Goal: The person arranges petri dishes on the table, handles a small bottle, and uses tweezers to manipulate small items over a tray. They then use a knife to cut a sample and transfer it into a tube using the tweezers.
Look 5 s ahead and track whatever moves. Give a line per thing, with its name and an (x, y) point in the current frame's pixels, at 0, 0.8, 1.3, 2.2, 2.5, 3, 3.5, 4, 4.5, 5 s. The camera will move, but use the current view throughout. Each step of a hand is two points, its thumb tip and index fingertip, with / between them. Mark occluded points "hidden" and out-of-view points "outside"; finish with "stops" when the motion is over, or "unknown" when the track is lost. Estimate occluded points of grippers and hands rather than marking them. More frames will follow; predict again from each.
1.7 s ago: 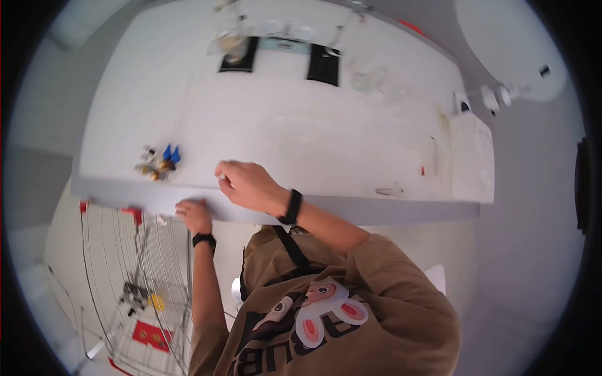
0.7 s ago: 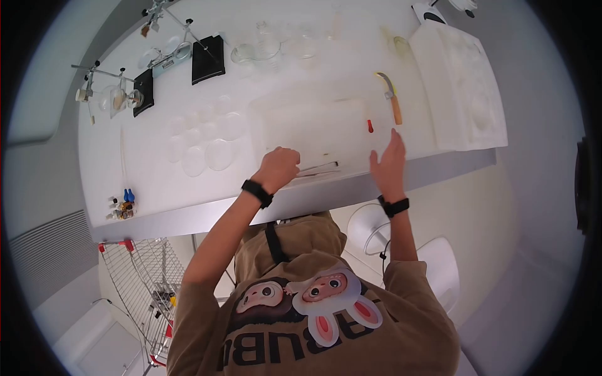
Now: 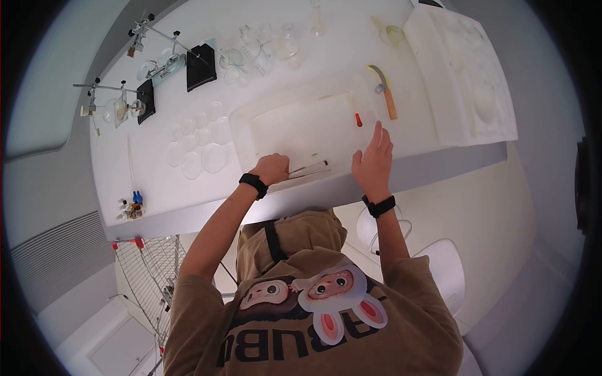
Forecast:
straight metal tweezers: (309, 167) (322, 176) (400, 117) (379, 127) (378, 125) (378, 125) (378, 125) (380, 123) (369, 80) (369, 79)
curved knife with wooden handle: (388, 91) (388, 91) (388, 91) (388, 91) (385, 86) (401, 89) (394, 75) (402, 93) stops
small metal weight: (379, 89) (379, 89) (379, 89) (379, 89) (379, 89) (379, 89) (387, 86) stops
left hand: (286, 176)/(282, 173) (315, 170)/(317, 165) (256, 163)/(233, 150) (244, 169)/(236, 161) (244, 169)/(236, 161) (246, 170)/(239, 165) stops
right hand: (363, 152)/(380, 124) (333, 183)/(333, 169) (416, 135)/(408, 135) (384, 116)/(390, 113) (390, 104)/(397, 103) (398, 102)/(408, 94) (387, 87)/(392, 87) (379, 120)/(385, 119) (376, 91)/(383, 101) (366, 96)/(380, 99)

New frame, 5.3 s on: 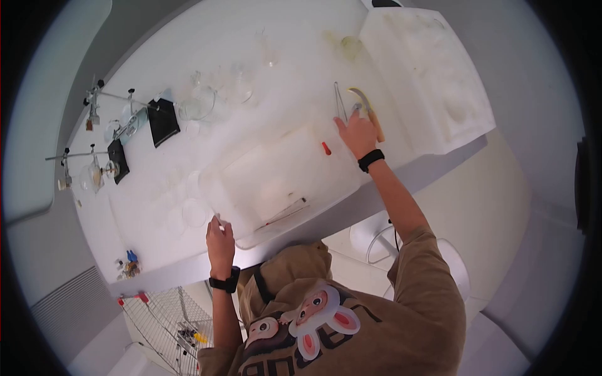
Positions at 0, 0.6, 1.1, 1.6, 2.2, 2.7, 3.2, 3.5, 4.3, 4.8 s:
curved metal tweezers: (286, 211) (286, 211) (276, 216) (262, 220) (233, 215) (392, 163) (350, 159) (346, 139) (344, 119) (344, 114)
right hand: (341, 119)/(356, 122) (293, 203)/(288, 196) (278, 219)/(274, 210) (257, 224)/(260, 221) (219, 215)/(224, 215) (405, 128)/(410, 123) (343, 131)/(350, 128) (348, 162)/(361, 153) (345, 128)/(354, 123) (341, 120)/(352, 120)

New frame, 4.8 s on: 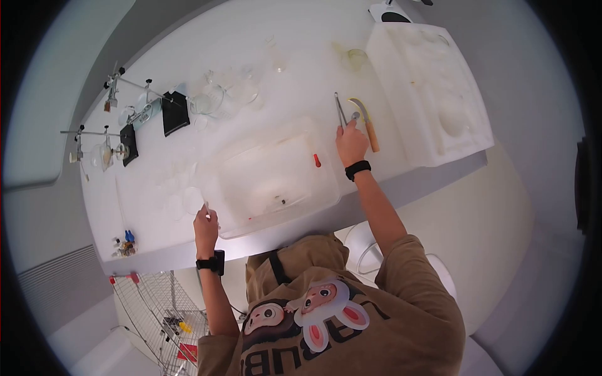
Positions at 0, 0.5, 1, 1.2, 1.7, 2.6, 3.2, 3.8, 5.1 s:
curved metal tweezers: (343, 122) (349, 138) stops
small metal weight: (356, 116) (356, 116) (356, 116) (356, 116) (356, 116) (356, 116) (353, 116) (298, 88) (302, 93)
left hand: (213, 211)/(212, 208) (206, 208)/(196, 202) (317, 166)/(306, 173) (320, 171)/(307, 177) (306, 172)/(299, 176) (303, 176)/(296, 183) (302, 176)/(295, 177) (302, 175)/(298, 175) (339, 192)/(331, 190)
right hand: (340, 127)/(350, 128) (352, 151)/(356, 153) (376, 179)/(377, 180) (385, 188)/(385, 188) (377, 172)/(378, 169) (361, 123)/(367, 115) (356, 114)/(357, 111) (303, 91)/(303, 88) (365, 142)/(367, 144)

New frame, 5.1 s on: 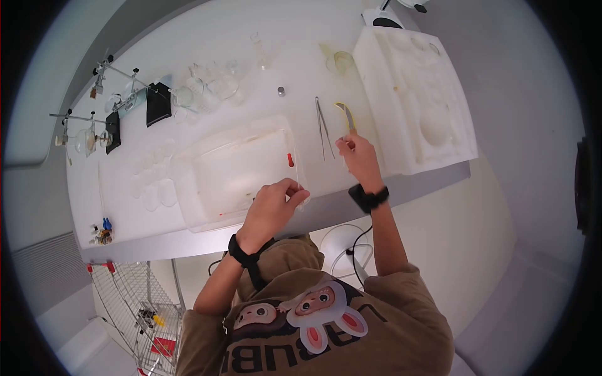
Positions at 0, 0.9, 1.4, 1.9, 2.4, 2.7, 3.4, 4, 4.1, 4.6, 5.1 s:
short clear glass tube: (303, 196) (298, 191) (354, 142) (343, 146) hidden hidden hidden hidden hidden hidden hidden
thin glass rod: hidden hidden hidden (247, 140) (249, 146) (273, 173) (348, 145) (350, 141) (351, 141) hidden hidden
thin glass rod: hidden hidden hidden (247, 140) (249, 146) (275, 153) (266, 165) (282, 164) (282, 164) (293, 167) (306, 173)
left hand: (305, 193)/(298, 191) (294, 185)/(292, 192) (254, 148)/(253, 143) (245, 152)/(247, 147) (251, 148)/(249, 148) (271, 161)/(273, 155) (271, 174)/(272, 169) (285, 174)/(289, 168) (286, 175)/(289, 168) (294, 172)/(297, 167) (305, 168)/(306, 166)
right hand: (339, 144)/(342, 147) (297, 196)/(297, 192) (352, 145)/(355, 145) (339, 149)/(343, 149) (345, 152)/(347, 148) (275, 184)/(277, 186) (342, 152)/(351, 156) (348, 146)/(352, 147) (350, 147)/(353, 147) (337, 155)/(337, 155) (308, 184)/(309, 186)

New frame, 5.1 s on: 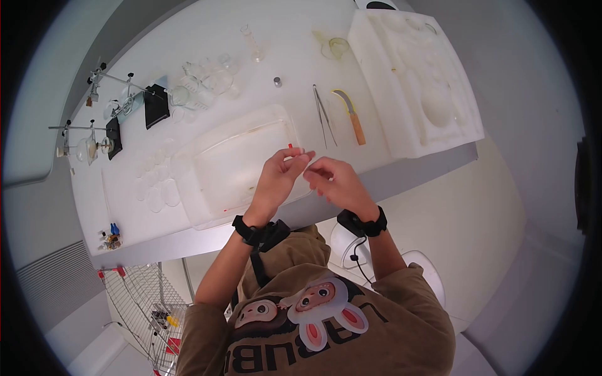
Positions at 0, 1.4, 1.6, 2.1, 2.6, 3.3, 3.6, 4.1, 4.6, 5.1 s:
thin glass rod: hidden (245, 135) (252, 134) (276, 121) (314, 144) (352, 122) (354, 124) (353, 129) hidden hidden
left hand: (305, 156)/(306, 154) (245, 146)/(244, 143) (246, 145)/(242, 144) (278, 141)/(281, 139) (304, 151)/(307, 147) (305, 159)/(310, 159) (294, 169)/(300, 167) (283, 175)/(288, 173) (284, 156)/(279, 158) (290, 151)/(287, 159)
right hand: (309, 172)/(310, 175) (350, 143)/(351, 137) (347, 142)/(347, 136) (349, 139)/(347, 129) (321, 160)/(321, 161) (353, 139)/(360, 140) (354, 134)/(362, 134) (351, 140)/(356, 137) (354, 140)/(356, 141) (365, 153)/(366, 152)

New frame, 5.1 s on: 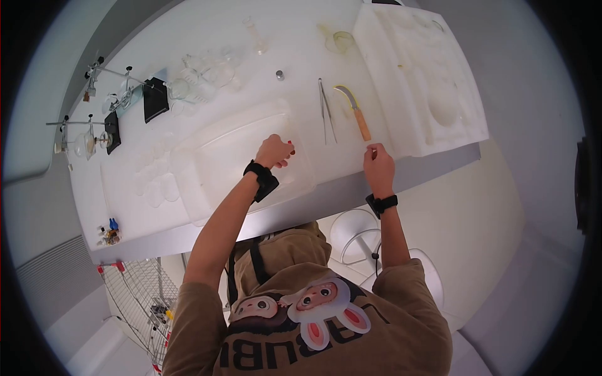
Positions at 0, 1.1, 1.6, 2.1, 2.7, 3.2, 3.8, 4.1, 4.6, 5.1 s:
dropper with red bulb: (292, 148) (342, 134) (356, 124) (358, 124) (358, 123) (355, 125) stops
small clear glass piece: hidden hidden hidden hidden hidden hidden (298, 157) (285, 154) (307, 160) (354, 137)
left hand: (291, 146)/(289, 155) (304, 160)/(304, 154) (263, 165)/(266, 163) (260, 168)/(262, 165) (264, 172)/(266, 169) (283, 155)/(279, 154) (294, 157)/(290, 163) (284, 151)/(279, 158) (302, 156)/(301, 158) (270, 170)/(271, 172)
right hand: (369, 149)/(370, 149) (342, 136)/(341, 142) (355, 123)/(361, 126) (359, 123)/(357, 128) (357, 124)/(362, 125) (355, 125)/(361, 124) (357, 138)/(359, 138) (358, 145)/(358, 144) (316, 169)/(319, 167) (352, 136)/(359, 138)

